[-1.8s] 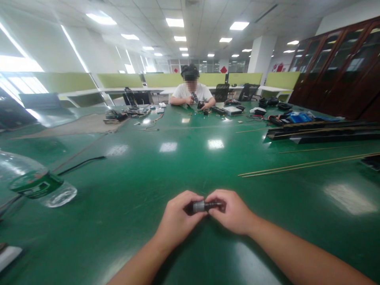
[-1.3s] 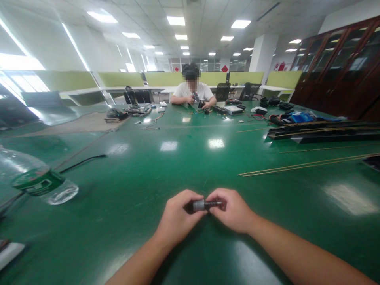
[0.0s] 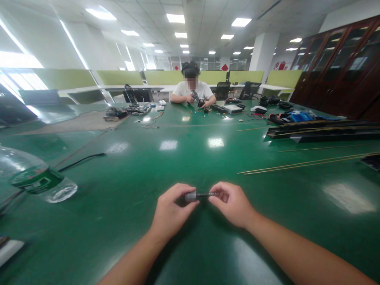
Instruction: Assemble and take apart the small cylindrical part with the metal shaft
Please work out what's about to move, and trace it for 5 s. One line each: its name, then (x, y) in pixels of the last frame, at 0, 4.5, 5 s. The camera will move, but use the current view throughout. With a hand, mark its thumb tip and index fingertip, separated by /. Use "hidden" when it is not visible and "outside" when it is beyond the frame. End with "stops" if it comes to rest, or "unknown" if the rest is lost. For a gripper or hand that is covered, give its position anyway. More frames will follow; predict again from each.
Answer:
right hand: (211, 199)/(210, 196) (203, 219)/(203, 214) (203, 220)/(203, 215)

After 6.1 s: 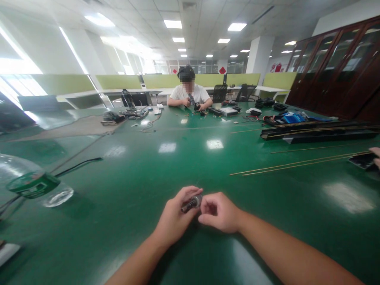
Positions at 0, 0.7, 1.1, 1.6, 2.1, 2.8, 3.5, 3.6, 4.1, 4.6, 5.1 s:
small cylindrical part with metal shaft: (192, 203) (192, 204) (196, 202) (196, 200) (197, 198) (196, 195) (196, 198) (196, 198) (197, 198) (196, 199) (195, 196)
right hand: (200, 221)/(207, 219) (200, 220)/(207, 214) (200, 219)/(207, 212) (200, 219)/(207, 212) (200, 218)/(208, 212) (200, 218)/(207, 212) (206, 203)/(204, 195) (206, 203)/(203, 196) (205, 203)/(201, 198) (204, 203)/(203, 200) (203, 199)/(204, 198)

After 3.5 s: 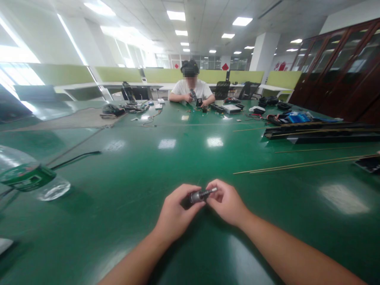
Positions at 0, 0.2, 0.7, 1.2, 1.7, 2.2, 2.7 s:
small cylindrical part with metal shaft: (198, 196) (198, 196) (200, 197) (199, 197) (197, 194) (194, 191) (189, 186)
left hand: (202, 202)/(202, 191) (202, 201)/(203, 191) (202, 201)/(205, 191) (202, 202)/(204, 193) (199, 199)/(201, 189) (197, 196)/(197, 184) (193, 189)/(191, 183)
right hand: (209, 201)/(206, 193) (208, 201)/(206, 194) (207, 201)/(204, 196) (206, 201)/(206, 198) (206, 197)/(207, 196) (207, 194)/(208, 194) (219, 176)/(217, 193)

